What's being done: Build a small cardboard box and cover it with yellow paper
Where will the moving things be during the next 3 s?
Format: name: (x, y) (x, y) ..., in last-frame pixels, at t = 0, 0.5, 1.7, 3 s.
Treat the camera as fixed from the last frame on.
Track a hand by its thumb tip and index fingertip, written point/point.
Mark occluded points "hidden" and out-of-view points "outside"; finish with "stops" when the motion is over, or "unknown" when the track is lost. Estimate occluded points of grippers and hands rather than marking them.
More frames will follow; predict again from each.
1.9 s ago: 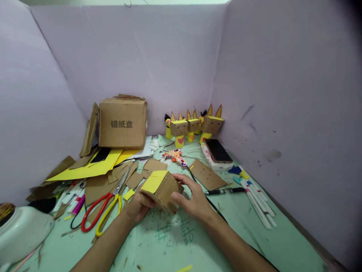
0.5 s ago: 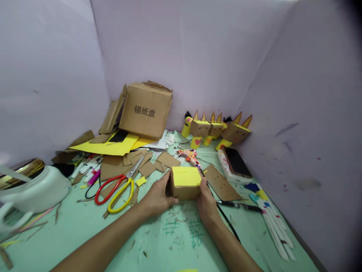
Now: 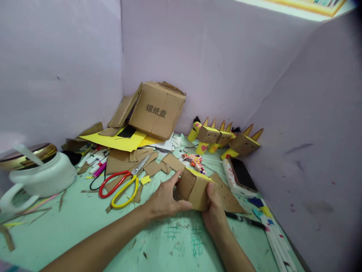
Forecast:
small cardboard box with yellow top: (195, 189) (197, 192) (190, 181) (189, 183)
left hand: (191, 207)/(183, 169) (197, 209)/(184, 169) (185, 194)/(179, 166) (183, 196)/(182, 170)
right hand: (210, 181)/(198, 176) (217, 184)/(196, 178) (195, 192)/(198, 171) (190, 201)/(194, 174)

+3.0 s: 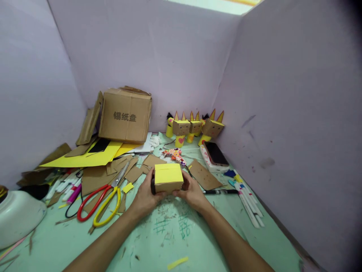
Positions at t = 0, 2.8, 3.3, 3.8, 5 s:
rectangular brown cardboard piece: (153, 161) (153, 161) (153, 163) hidden (134, 184)
blue triangular piece: hidden hidden (149, 212) (160, 200) (184, 174)
left hand: (165, 191)/(160, 168) (136, 173)/(142, 171) (143, 164)/(145, 160) unknown

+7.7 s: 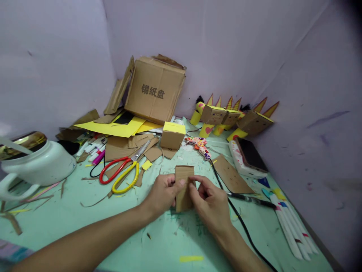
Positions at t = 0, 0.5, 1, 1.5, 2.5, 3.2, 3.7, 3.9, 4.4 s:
rectangular brown cardboard piece: (184, 188) (187, 183) (193, 185) (192, 181) (188, 184) (189, 177) (192, 177) stops
left hand: (189, 180)/(180, 191) (189, 183)/(181, 194) (184, 180)/(182, 186) (184, 189)/(190, 182) (189, 192)/(188, 185) (185, 184)/(184, 177) (189, 181)/(183, 173) stops
right hand: (191, 184)/(189, 180) (190, 182)/(192, 177) (200, 176)/(198, 174) (189, 180)/(191, 179) unknown

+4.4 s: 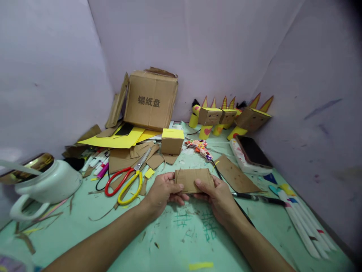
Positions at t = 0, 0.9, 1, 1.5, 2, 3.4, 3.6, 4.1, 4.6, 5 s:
rectangular brown cardboard piece: (193, 181) (198, 190) (201, 198) (203, 208) (201, 207) (199, 204) (199, 204) (200, 204) (202, 207) (203, 207)
left hand: (186, 186)/(184, 179) (191, 194)/(189, 187) (194, 200)/(192, 193) (197, 206)/(191, 187) (191, 190)/(187, 190) (190, 198)/(186, 189) (190, 198)/(185, 189) (191, 199)/(186, 187) (196, 202)/(189, 190) (195, 196)/(190, 191)
right hand: (192, 179)/(193, 176) (206, 170)/(207, 167) (207, 171)/(204, 174) (190, 187)/(186, 188) (190, 188)/(192, 198) (189, 187)/(189, 185) (192, 185)/(191, 181) (195, 188)/(193, 185) (191, 200)/(192, 197) (193, 201)/(192, 198)

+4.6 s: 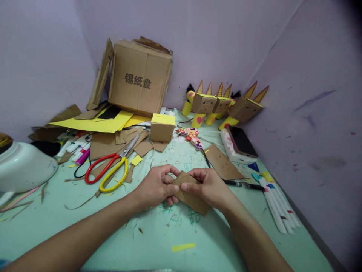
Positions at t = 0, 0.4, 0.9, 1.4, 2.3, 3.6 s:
left hand: (185, 189)/(179, 177) (185, 183)/(180, 178) (186, 186)/(179, 181) (185, 191)/(180, 181) (183, 190)/(179, 179) (188, 185)/(179, 186)

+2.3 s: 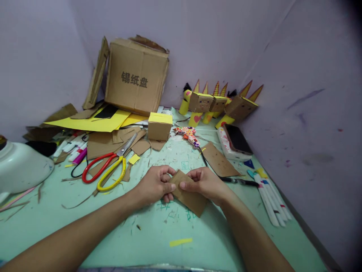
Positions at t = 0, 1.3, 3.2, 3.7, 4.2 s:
rectangular brown cardboard piece: (189, 193) (190, 190) (183, 181) (182, 182) (183, 185)
left hand: (180, 187)/(176, 177) (184, 182)/(176, 184) (177, 180)/(175, 178) (177, 182)/(174, 181) (177, 184)/(176, 183)

